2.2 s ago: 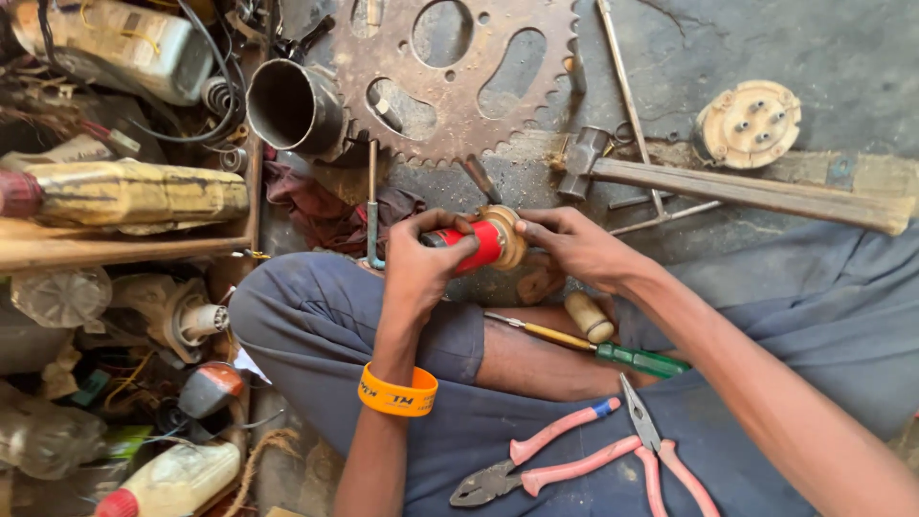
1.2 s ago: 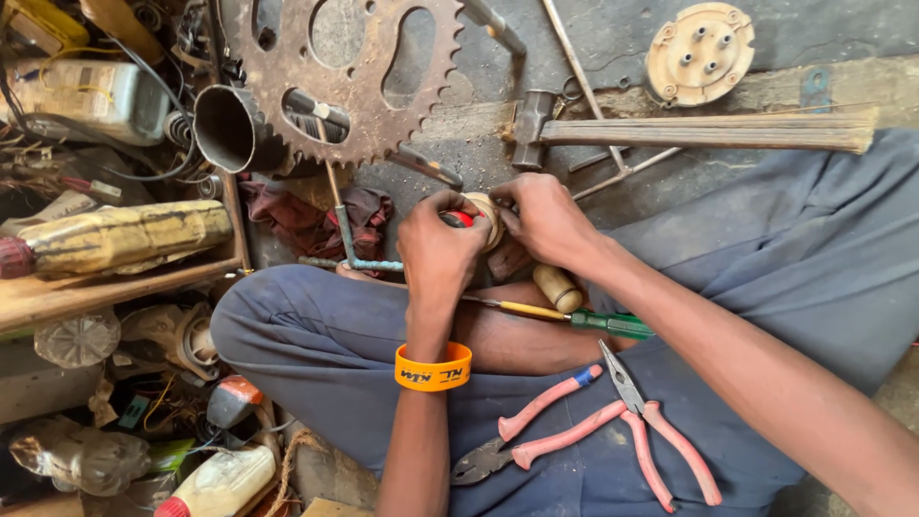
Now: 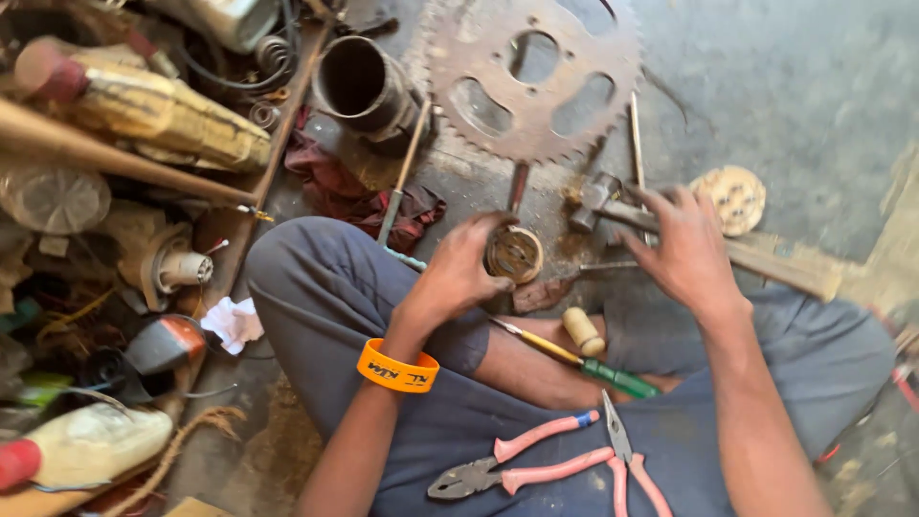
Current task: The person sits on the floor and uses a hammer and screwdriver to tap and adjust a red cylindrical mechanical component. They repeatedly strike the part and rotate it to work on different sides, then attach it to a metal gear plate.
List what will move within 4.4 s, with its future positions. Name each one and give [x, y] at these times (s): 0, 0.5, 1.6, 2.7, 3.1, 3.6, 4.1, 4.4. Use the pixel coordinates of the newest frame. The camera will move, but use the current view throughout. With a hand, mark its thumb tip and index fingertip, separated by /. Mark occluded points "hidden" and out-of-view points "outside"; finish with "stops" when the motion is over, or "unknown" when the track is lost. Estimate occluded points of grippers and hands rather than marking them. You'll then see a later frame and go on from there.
wooden-handled hammer: [692, 241] [736, 226] [656, 273] [731, 275] [709, 275] stops
left hand: [511, 279]/[510, 220] [527, 268]/[522, 219] [531, 275]/[521, 224] [530, 279]/[516, 222] [521, 268]/[517, 220] [523, 268]/[516, 222] [508, 272]/[509, 201] [517, 278]/[515, 221]
right hand: [629, 239]/[640, 202] [651, 215]/[666, 183] [575, 286]/[567, 258] [637, 242]/[642, 212] [628, 249]/[627, 221] stops

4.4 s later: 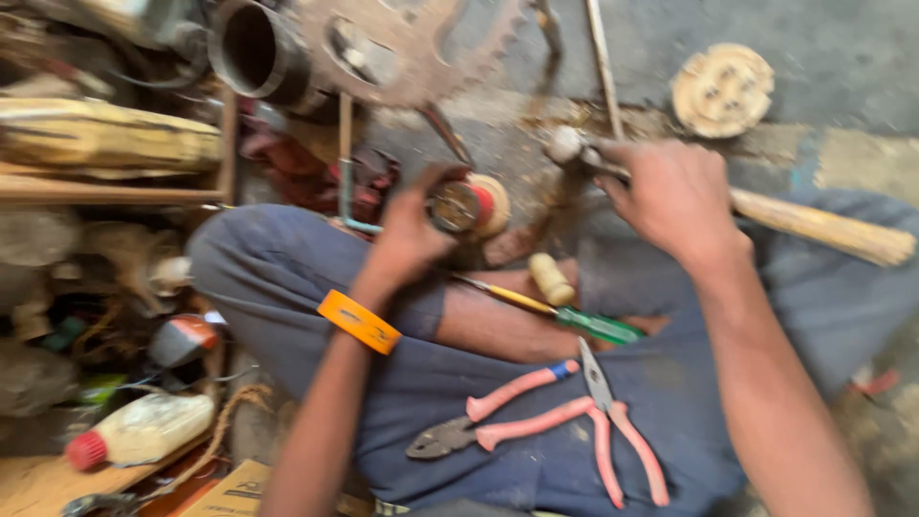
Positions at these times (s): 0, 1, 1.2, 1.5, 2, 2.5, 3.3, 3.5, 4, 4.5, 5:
red cylindrical component with beige cap: [468, 205] [476, 212] [466, 212] [471, 219] [484, 204] [487, 205] [484, 209] [477, 213] [482, 213] [509, 222] [509, 221]
wooden-handled hammer: [718, 198] [619, 209] [622, 204] [628, 216] [727, 178] [706, 149] stops
left hand: [479, 234]/[468, 171] [496, 219]/[483, 174] [496, 229]/[486, 180] [495, 230]/[487, 184] [498, 233]/[494, 178] [500, 247]/[493, 172] [446, 178]/[470, 185] [438, 176]/[470, 185] [422, 164]/[489, 190] [463, 180]/[498, 198] [458, 175]/[489, 195]
right hand: [607, 179]/[607, 149] [512, 225]/[479, 184] [508, 237]/[488, 201] [509, 234]/[496, 200] [594, 159]/[607, 138] [610, 142]/[614, 120] [539, 200]/[529, 197] [547, 208]/[537, 205] [521, 226]/[522, 169] [551, 169]/[523, 197] [556, 175]/[522, 196]

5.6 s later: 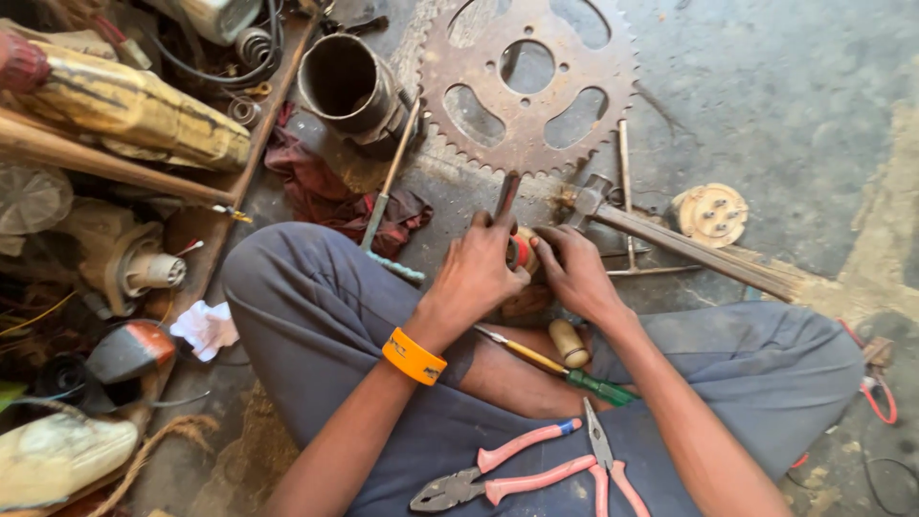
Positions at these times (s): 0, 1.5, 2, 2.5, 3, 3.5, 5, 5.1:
red cylindrical component with beige cap: [521, 251] [532, 252] [522, 252] [524, 252] [527, 243] [545, 265] [575, 442] [574, 455]
wooden-handled hammer: [679, 244] [670, 272] [695, 263] [687, 269] [694, 272] [714, 283] [712, 270] [712, 270]
left hand: [524, 265]/[512, 216] [536, 265]/[537, 218] [532, 274]/[535, 223] [527, 279]/[527, 233] [530, 278]/[533, 234] [549, 306]/[561, 245] [563, 443]/[566, 413] [562, 459]/[562, 429]
right hand: [535, 241]/[537, 236] [594, 281]/[594, 257] [590, 275]/[577, 240] [596, 262]/[601, 230] [615, 242]/[632, 227] [634, 248]/[627, 229] [637, 418]/[583, 400] [639, 440]/[581, 414]

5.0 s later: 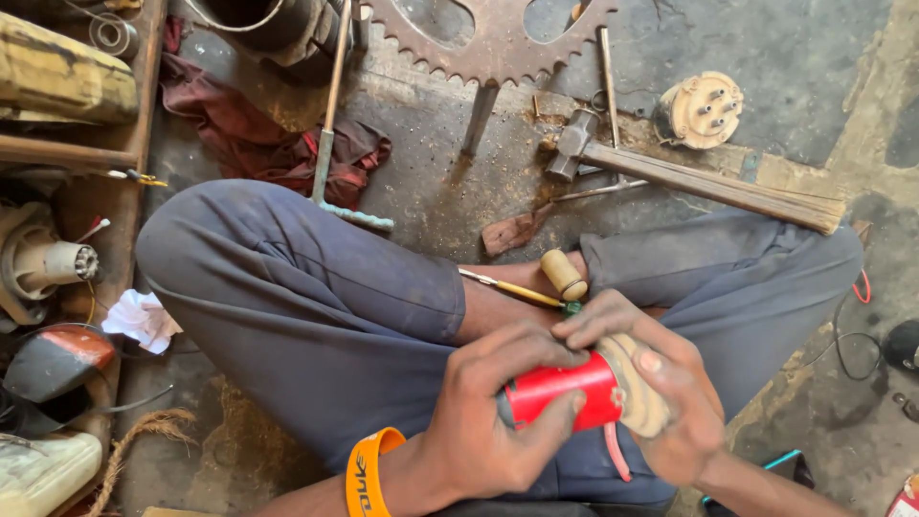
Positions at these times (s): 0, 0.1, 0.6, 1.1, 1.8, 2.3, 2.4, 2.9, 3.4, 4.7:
red cylindrical component with beige cap: [579, 395] [581, 411] [507, 228] [485, 184] [505, 173] [511, 164] [512, 172] [512, 174] [495, 175] [512, 188]
wooden-handled hammer: [686, 178] [686, 178] [686, 178] [686, 178] [725, 181] [692, 208] [665, 210] [644, 216] [671, 220] [699, 196]
left hand: [568, 400]/[568, 368] [570, 419]/[567, 387] [506, 213]/[492, 202] [503, 199]/[481, 162] [501, 206]/[508, 144] [507, 205]/[507, 148] [508, 202]/[503, 136] [505, 209]/[507, 155] [501, 208]/[503, 144] [490, 163]/[490, 152]
right hand: [644, 361]/[579, 346] [649, 384]/[579, 361] [540, 187]/[508, 196] [511, 187]/[504, 155] [619, 164]/[634, 137] [583, 217]/[592, 176] [572, 216]/[583, 178] [548, 227]/[543, 198] [552, 226]/[548, 197] [578, 158]/[523, 189]

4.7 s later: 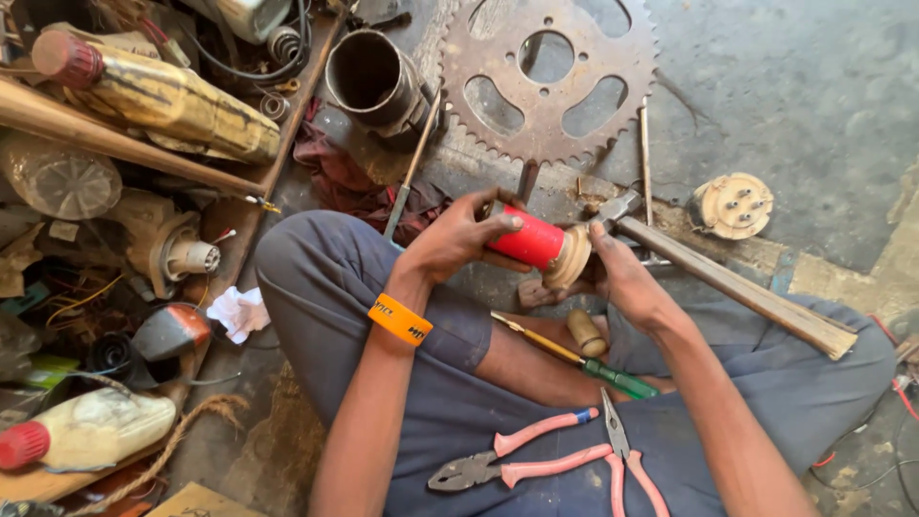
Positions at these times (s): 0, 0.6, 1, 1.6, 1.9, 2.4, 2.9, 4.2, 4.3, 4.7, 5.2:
red cylindrical component with beige cap: [538, 243] [545, 249] [550, 251] [523, 233] [518, 229] [527, 232] [544, 225] [541, 241] [542, 232] [536, 244] [523, 243]
wooden-handled hammer: [715, 276] [715, 276] [715, 276] [715, 276] [715, 276] [716, 257] [679, 265] [631, 309] [612, 291] [744, 327] [712, 287]
left hand: [518, 217]/[523, 212] [523, 208]/[530, 216] [538, 221]/[538, 192] [528, 221]/[489, 181] [529, 223]/[501, 199] [536, 246]/[520, 209] [549, 252]/[538, 204] [545, 249]/[539, 211] [544, 255]/[539, 217] [540, 267]/[537, 225] [532, 263]/[523, 227]
right hand: [597, 225]/[551, 248] [552, 289]/[561, 232] [546, 304]/[566, 237] [518, 275]/[542, 201] [537, 271]/[526, 209] [644, 230]/[649, 230] [625, 261]/[638, 217] [562, 278]/[565, 252] [563, 280]/[569, 256] [664, 260]/[682, 241] [637, 232]/[648, 217]

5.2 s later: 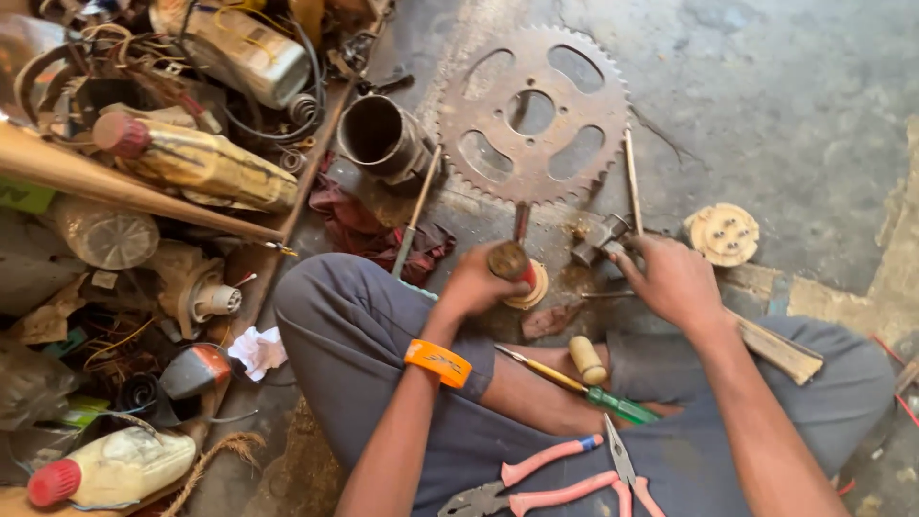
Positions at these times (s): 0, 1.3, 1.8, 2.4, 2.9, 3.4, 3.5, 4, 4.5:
red cylindrical component with beige cap: [517, 271] [539, 289] [540, 288] [541, 260] [525, 253] [531, 254] [531, 254] [536, 248] [531, 246]
wooden-handled hammer: [692, 300] [669, 273] [669, 273] [669, 273] [675, 269] [689, 277] [665, 265] [564, 272] [587, 286]
left hand: [526, 289]/[516, 256] [530, 261]/[542, 268] [523, 248]/[536, 266] [539, 273]/[524, 241] [533, 273]/[515, 229] [532, 274]/[525, 230] [535, 277]/[525, 233] [538, 269]/[528, 224] [537, 270]/[526, 223]
right hand: [619, 254]/[629, 240] [560, 341]/[569, 265] [557, 340]/[569, 260] [569, 287]/[564, 252] [640, 233]/[647, 213] [633, 254]/[646, 232] [634, 264]/[643, 234] [566, 265]/[567, 245] [573, 274]/[582, 252]

